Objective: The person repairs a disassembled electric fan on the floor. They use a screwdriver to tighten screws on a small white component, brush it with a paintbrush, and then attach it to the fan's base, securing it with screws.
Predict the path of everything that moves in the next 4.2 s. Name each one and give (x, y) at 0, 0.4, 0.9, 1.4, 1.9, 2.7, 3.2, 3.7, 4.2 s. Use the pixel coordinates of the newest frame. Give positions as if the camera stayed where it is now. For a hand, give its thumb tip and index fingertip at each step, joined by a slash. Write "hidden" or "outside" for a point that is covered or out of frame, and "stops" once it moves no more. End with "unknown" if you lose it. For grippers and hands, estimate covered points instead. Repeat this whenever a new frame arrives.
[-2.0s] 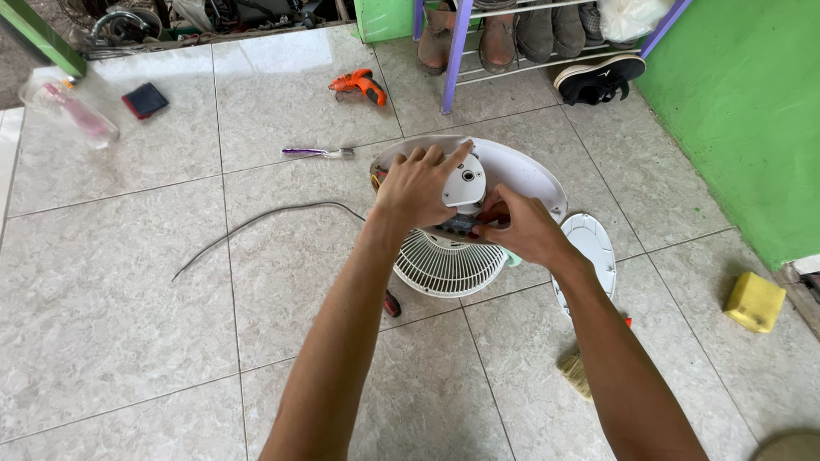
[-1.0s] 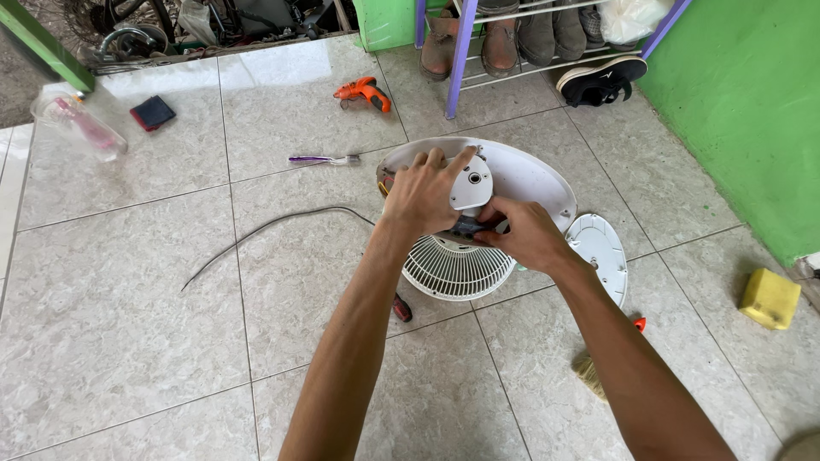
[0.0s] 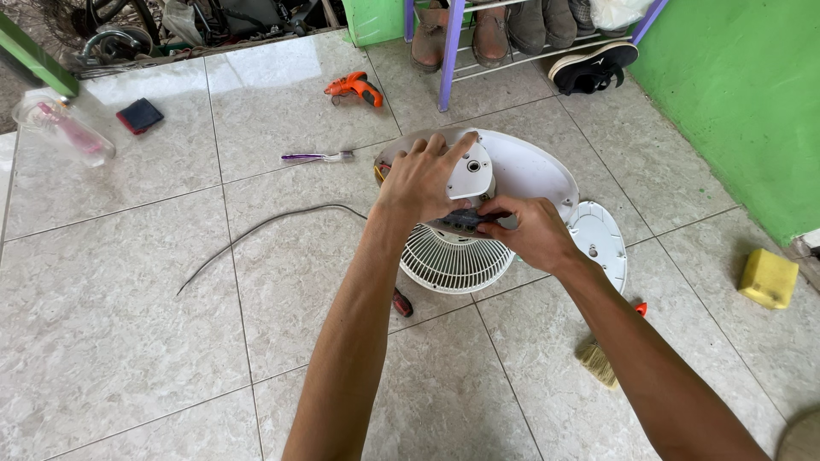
white plastic motor bracket: (468, 172) (469, 172) (469, 173) (467, 171) (465, 171) (464, 170) (457, 163) (447, 156) (447, 156)
dark push-button switch block: (465, 220) (463, 222) (462, 221) (461, 219) (459, 218) (459, 219) (458, 220) (461, 219) (487, 213)
left hand: (466, 215)/(471, 134) (461, 214)/(474, 135) (462, 214)/(477, 136) (463, 212)/(473, 136) (462, 211)/(473, 135) (447, 207)/(466, 134) (446, 196)/(453, 127) (442, 186)/(441, 120) (445, 187)/(440, 120)
right hand: (483, 232)/(479, 218) (485, 237)/(477, 215) (479, 234)/(477, 218) (478, 231)/(479, 215) (479, 225)/(480, 210) (470, 236)/(483, 208) (478, 208)/(488, 177) (479, 222)/(470, 205) (492, 191)/(495, 188)

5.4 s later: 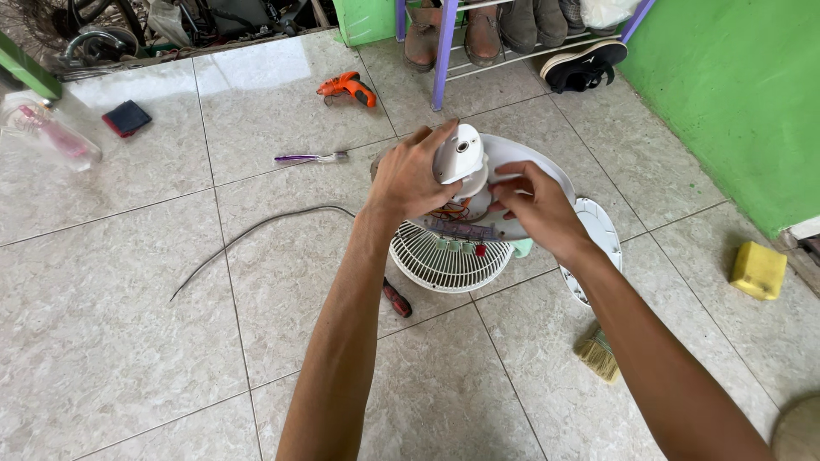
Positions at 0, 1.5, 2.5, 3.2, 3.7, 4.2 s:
white plastic motor bracket: (457, 156) (468, 177) (460, 191) stops
left hand: (455, 190)/(454, 123) (435, 193)/(482, 149) (434, 224)/(466, 156) (455, 215)/(471, 169) stops
right hand: (498, 193)/(493, 178) (490, 185)/(486, 177) (480, 193)/(482, 179) (485, 236)/(482, 223) (475, 248)/(476, 225) (474, 244)/(483, 213)

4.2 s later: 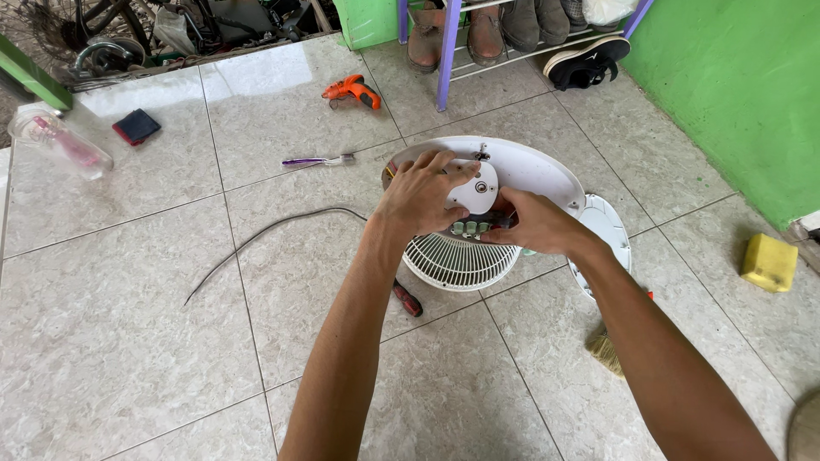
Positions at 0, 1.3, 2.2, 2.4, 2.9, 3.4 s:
white electric fan with oval base: (501, 209) (498, 205) (497, 211) (496, 211) (486, 213) (485, 214)
white plastic motor bracket: (471, 187) (465, 182) (459, 192) (458, 191) (454, 192) (451, 194)
left hand: (462, 220)/(475, 171) (462, 215)/(471, 170) (421, 190)/(399, 153) (425, 204)/(428, 164) (406, 214)/(400, 208) (403, 212)/(407, 200)
right hand: (482, 244)/(490, 213) (493, 254)/(499, 214) (477, 202)/(487, 165) (460, 218)/(465, 168) (458, 222)/(466, 174) (456, 223)/(465, 176)

